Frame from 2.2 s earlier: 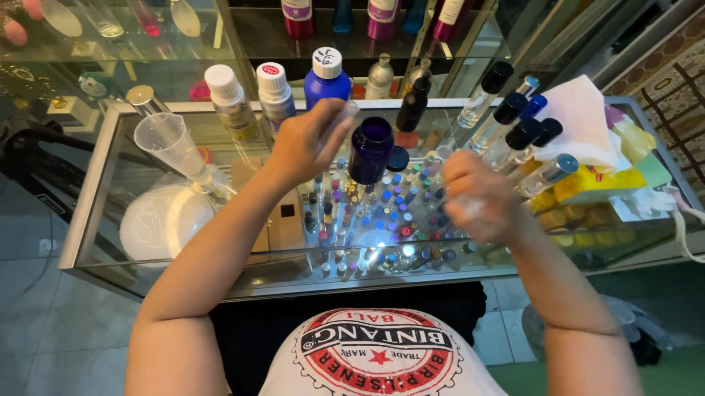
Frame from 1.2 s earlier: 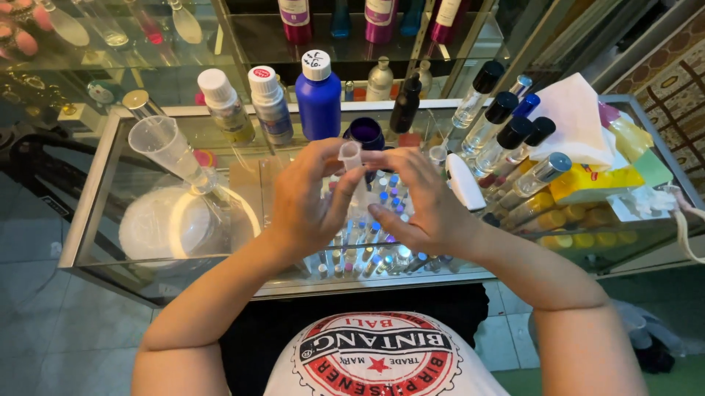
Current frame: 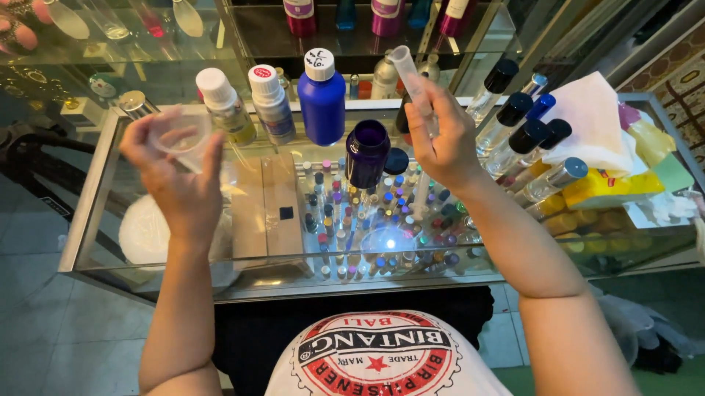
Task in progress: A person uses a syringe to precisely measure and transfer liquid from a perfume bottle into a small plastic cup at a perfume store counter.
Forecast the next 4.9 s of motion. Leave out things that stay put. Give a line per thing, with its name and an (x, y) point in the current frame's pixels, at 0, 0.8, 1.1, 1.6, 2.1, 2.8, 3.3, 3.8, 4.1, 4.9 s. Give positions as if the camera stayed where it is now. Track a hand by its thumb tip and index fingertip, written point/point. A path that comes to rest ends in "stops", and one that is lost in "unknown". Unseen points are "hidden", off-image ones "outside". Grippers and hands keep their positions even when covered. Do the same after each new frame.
narrow clear plastic graduated cylinder: (413, 86) (399, 90) (389, 98) (389, 101) (391, 101) stops
clear plastic conical measuring cup: (185, 141) (339, 113) (335, 120) stops
left hand: (221, 134)/(159, 121) (362, 130)/(341, 79) (358, 138)/(339, 85) (358, 138)/(336, 83) (360, 140)/(339, 87) stops
right hand: (413, 108)/(413, 82) (408, 100)/(416, 81) (408, 99)/(407, 81) (408, 95)/(404, 84) (408, 94)/(402, 85) (412, 93)/(404, 84) (415, 93)/(404, 83) stops

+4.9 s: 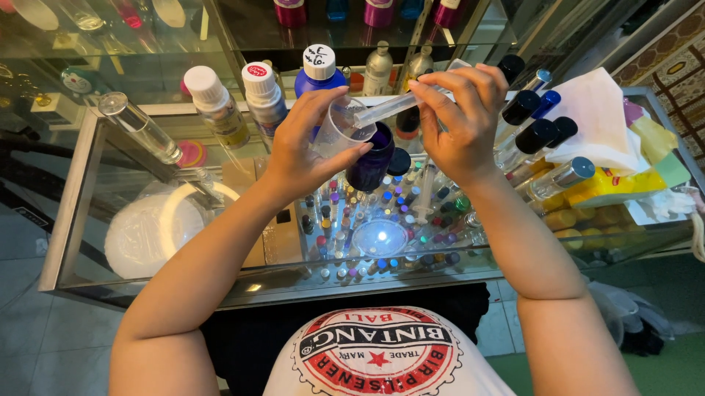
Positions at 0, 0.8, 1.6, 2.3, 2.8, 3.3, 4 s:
narrow clear plastic graduated cylinder: (402, 102) (403, 103) (405, 103) (405, 101) (406, 103) (409, 100) (263, 153)
clear plastic conical measuring cup: (343, 129) (343, 129) (343, 130) (343, 130) (343, 130) (341, 127) (187, 155)
left hand: (368, 148)/(344, 91) (368, 149)/(344, 90) (368, 149)/(344, 91) (368, 150)/(346, 91) (368, 149)/(344, 90) (367, 145)/(343, 85) (217, 154)/(144, 111)
right hand: (424, 90)/(412, 84) (423, 89)/(412, 83) (431, 87)/(416, 81) (427, 89)/(419, 80) (422, 88)/(414, 81) (430, 85)/(418, 80) (261, 182)/(255, 170)

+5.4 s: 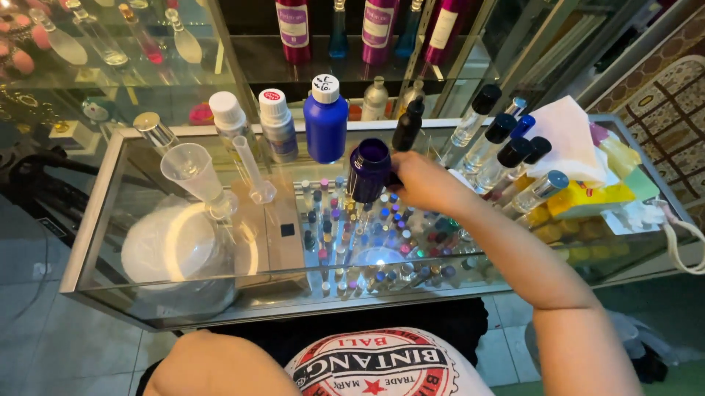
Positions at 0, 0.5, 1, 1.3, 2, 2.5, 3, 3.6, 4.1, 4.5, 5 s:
black round screw cap: (394, 176) (379, 138) (369, 156) (369, 154) (367, 154) (368, 154) (367, 155) (366, 155) (366, 155) (368, 159) (370, 160)
right hand: (392, 194)/(392, 181) (378, 152)/(367, 124) (373, 169)/(358, 152) (371, 174)/(366, 140) (380, 154)/(371, 111) (371, 171)/(358, 145) (364, 180)/(363, 149) (374, 172)/(358, 144) (358, 177)/(360, 136) (365, 176)/(352, 149) (356, 175)/(362, 147)

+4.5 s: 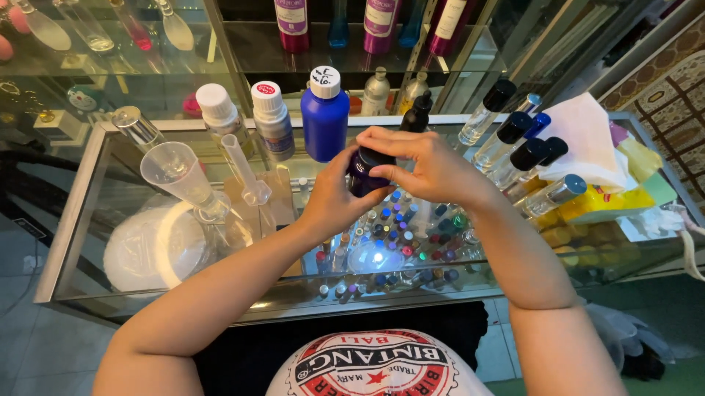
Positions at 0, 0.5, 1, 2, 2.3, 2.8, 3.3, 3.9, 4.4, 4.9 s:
dark purple wide-mouth bottle: (369, 173) (371, 171) (367, 173) (373, 176) (372, 172) (372, 171) (369, 175) (370, 143) (373, 128) (373, 128)
black round screw cap: (377, 155) (378, 155) (372, 156) (377, 157) (376, 154) (377, 154) (375, 157) (376, 117) (378, 110) (378, 110)
left hand: (398, 190)/(371, 147) (391, 190)/(367, 152) (393, 191)/(367, 151) (393, 191)/(368, 149) (392, 191)/(368, 149) (392, 192)/(366, 149) (389, 197)/(363, 151) (359, 238)/(339, 210) (213, 204)/(119, 179) (209, 187)/(163, 171)
right hand: (373, 173)/(359, 143) (362, 172)/(369, 140) (370, 167)/(357, 134) (371, 173)/(363, 143) (369, 174)/(363, 147) (404, 146)/(387, 104) (367, 192)/(362, 152) (368, 153)/(366, 108) (433, 136)/(439, 117) (456, 205)/(486, 200)

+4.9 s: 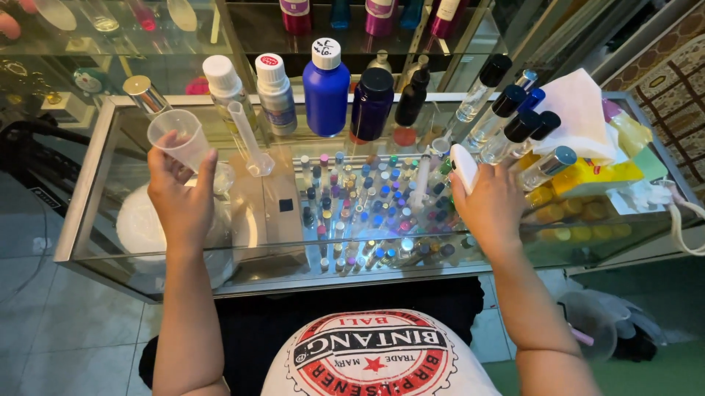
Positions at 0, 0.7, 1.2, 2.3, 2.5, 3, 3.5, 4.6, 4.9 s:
clear plastic conical measuring cup: (184, 144) (330, 132) (374, 134) (367, 131) (370, 131) (370, 133) (370, 130) (371, 128) (371, 136)
white handheld electric mixer: (465, 168) (567, 97) (554, 38) (441, 68) (443, 66) (435, 75) (434, 74) (427, 78) (427, 87)
left hand: (215, 154)/(171, 136) (339, 170)/(325, 119) (376, 160)/(376, 123) (371, 157)/(373, 120) (372, 159)/(374, 121) (373, 159)/(377, 122) (372, 157)/(378, 122) (374, 155)/(378, 119) (375, 162)/(376, 125)
right hand: (452, 177)/(481, 173) (549, 121)/(589, 89) (562, 45)/(538, 24) (426, 87)/(434, 59) (425, 88)/(434, 59) (417, 96)/(427, 65) (414, 101)/(426, 68) (406, 103)/(417, 72) (404, 107)/(415, 79)

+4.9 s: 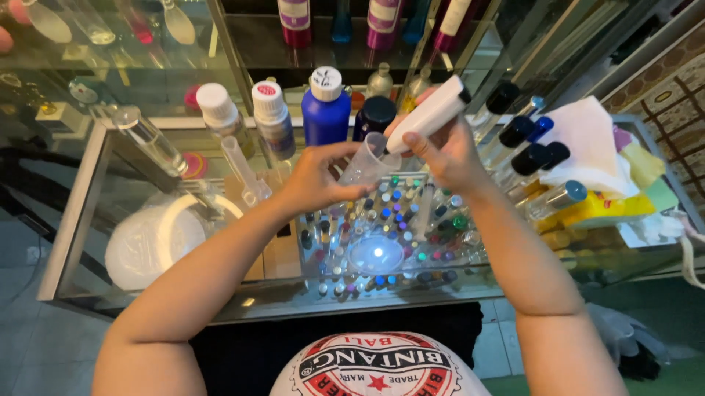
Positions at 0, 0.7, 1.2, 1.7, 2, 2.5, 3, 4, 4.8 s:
white handheld electric mixer: (427, 114) (435, 127) (450, 94) (429, 105) (422, 110) (423, 109) (443, 98) (428, 106) (418, 114)
left hand: (373, 189)/(374, 149) (375, 199)/(373, 159) (372, 176)/(371, 134) (374, 179)/(375, 136) (377, 181)/(378, 135) (378, 180)/(380, 137) (377, 180)/(378, 137) (376, 180)/(378, 136) (378, 182)/(381, 141)
right hand: (404, 134)/(415, 103) (411, 148)/(423, 115) (425, 117)/(441, 84) (404, 127)/(418, 99) (398, 133)/(410, 101) (399, 130)/(411, 100) (418, 118)/(432, 88) (403, 128)/(417, 99) (394, 137)/(405, 104)

